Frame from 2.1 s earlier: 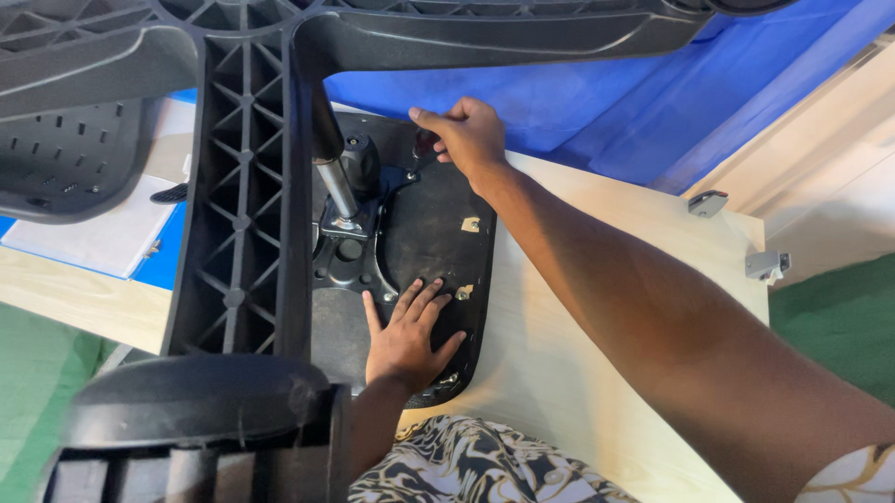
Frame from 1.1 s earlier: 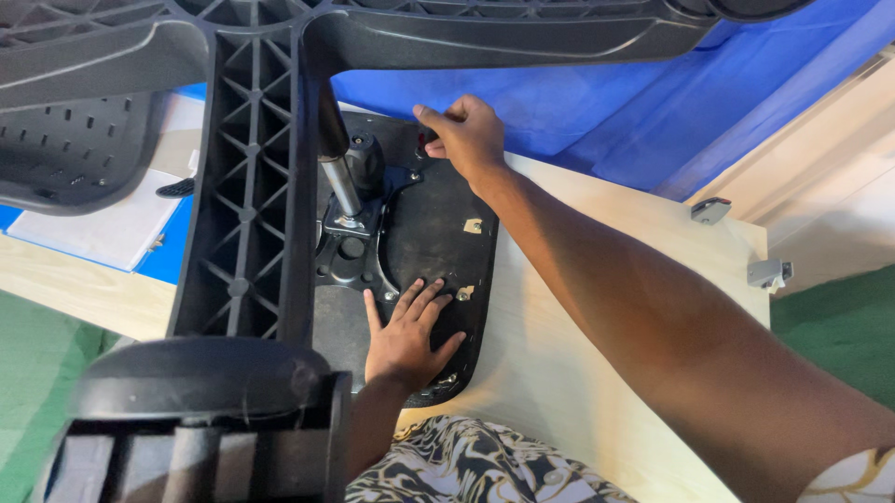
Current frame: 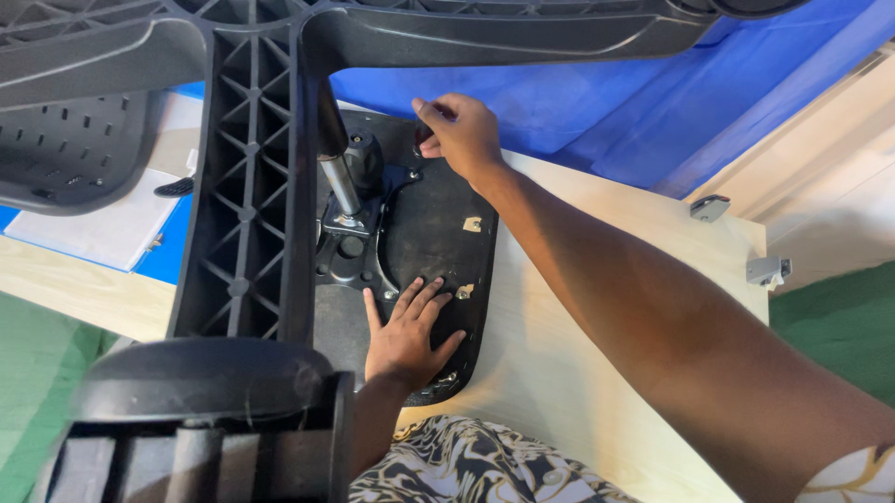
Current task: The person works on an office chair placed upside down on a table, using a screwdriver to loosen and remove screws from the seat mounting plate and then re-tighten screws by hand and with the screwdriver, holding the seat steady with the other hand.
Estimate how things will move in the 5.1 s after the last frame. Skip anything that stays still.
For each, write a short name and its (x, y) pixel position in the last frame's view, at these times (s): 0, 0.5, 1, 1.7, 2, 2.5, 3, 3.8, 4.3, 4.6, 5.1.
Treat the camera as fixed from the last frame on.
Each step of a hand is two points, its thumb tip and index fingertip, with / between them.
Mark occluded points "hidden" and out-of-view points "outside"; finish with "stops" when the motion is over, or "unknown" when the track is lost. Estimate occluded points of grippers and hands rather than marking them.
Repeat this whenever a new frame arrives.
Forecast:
red and black screwdriver: (422, 140) (431, 139) (434, 139) (437, 142) (444, 144) (505, 179) (519, 208) (500, 198) (494, 200) (488, 197) (505, 192)
left hand: (459, 336)/(446, 295) (462, 328)/(444, 284) (447, 208)/(424, 184) (447, 213)/(418, 192) (447, 211)/(420, 195) (450, 213)/(423, 197) (445, 213)/(425, 185) (479, 241)/(471, 210) (478, 239)/(470, 209) (477, 238)/(470, 209) (464, 249)/(456, 217)
right hand: (416, 102)/(422, 116) (432, 93)/(429, 101) (429, 107)/(449, 122) (440, 103)/(468, 129) (454, 107)/(474, 113) (532, 152)/(520, 162) (531, 211)/(536, 196) (515, 197)/(513, 191) (509, 200)/(516, 189) (494, 193)/(509, 168) (511, 197)/(522, 191)

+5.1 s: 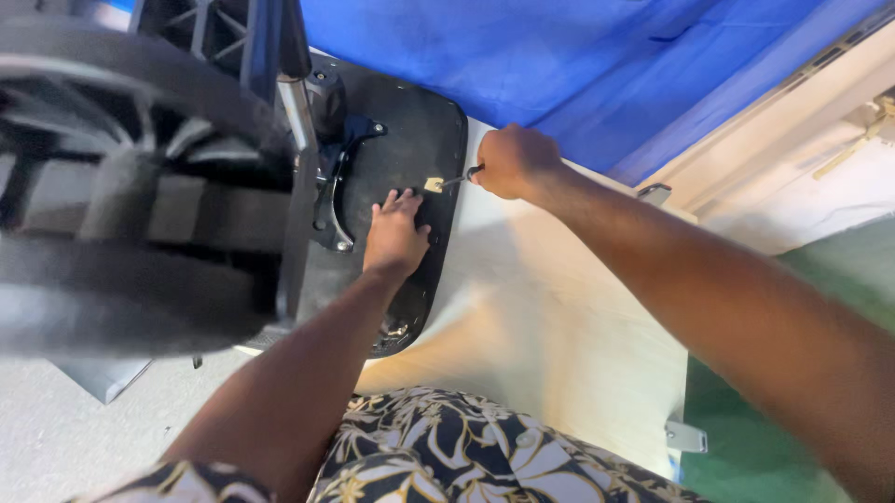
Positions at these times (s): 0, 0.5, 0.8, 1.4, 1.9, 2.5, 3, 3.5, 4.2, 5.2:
red and black screwdriver: (471, 173) (468, 242) (461, 245) (434, 238) (437, 235) (435, 235) (431, 234) (455, 281) (446, 316) (448, 307)
left hand: (425, 231)/(419, 197) (425, 267)/(421, 253) (425, 266)/(420, 253) (420, 264)/(418, 249) (422, 260)/(419, 244) (421, 258)/(418, 242) (417, 260)/(417, 242) (411, 308)/(411, 294) (429, 306)/(431, 300) (432, 305)/(434, 301)
right hand: (477, 179)/(487, 174) (473, 251)/(481, 243) (466, 257)/(475, 250) (442, 237)/(462, 214) (464, 224)/(463, 208) (455, 233)/(471, 224) (434, 229)/(462, 229) (465, 289)/(486, 277) (456, 319)/(484, 318) (455, 311)/(489, 295)

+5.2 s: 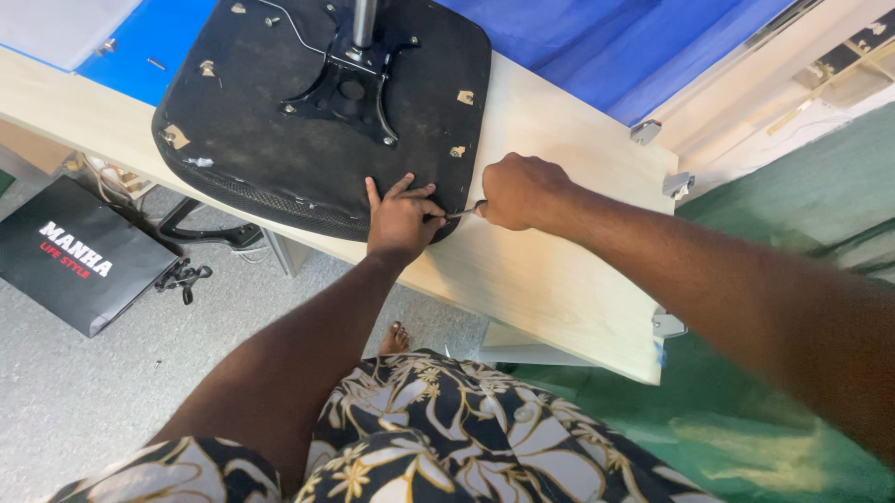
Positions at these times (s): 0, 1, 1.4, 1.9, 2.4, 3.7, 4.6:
red and black screwdriver: (477, 208) (459, 207) (460, 207) (466, 202) (467, 190) (322, 134) (322, 134)
black office chair: (357, 64) (357, 64) (357, 64) (357, 64) (357, 64) (339, 50) (344, 57)
left hand: (441, 223)/(443, 219) (441, 221)/(443, 218) (439, 221)/(443, 218) (438, 222)/(442, 219) (434, 229)/(435, 222) (342, 178)/(285, 83) (334, 179)/(282, 75)
right hand: (480, 215)/(509, 203) (497, 203)/(498, 210) (471, 210)/(499, 199) (469, 197)/(491, 209) (473, 197)/(505, 201) (365, 9)/outside (366, 1)/(385, 5)

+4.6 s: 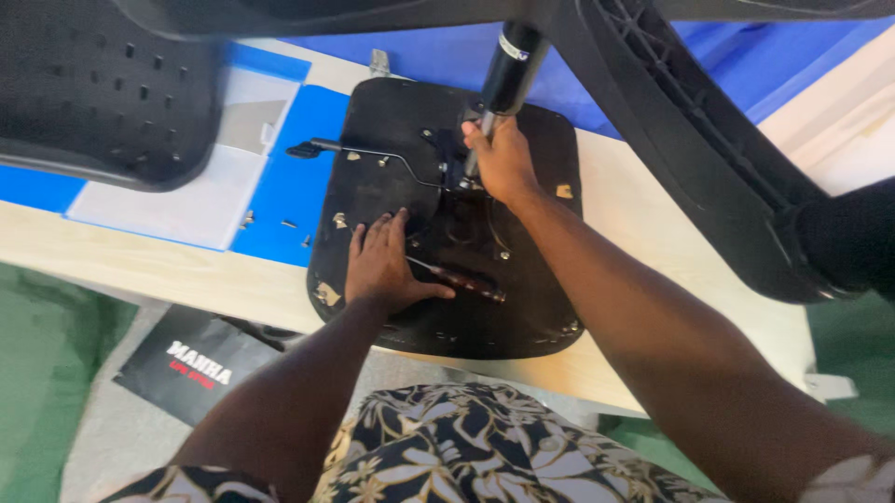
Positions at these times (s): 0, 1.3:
left hand: (460, 294)/(406, 205) (461, 225)/(459, 182)
right hand: (474, 125)/(490, 122) (511, 212)/(545, 176)

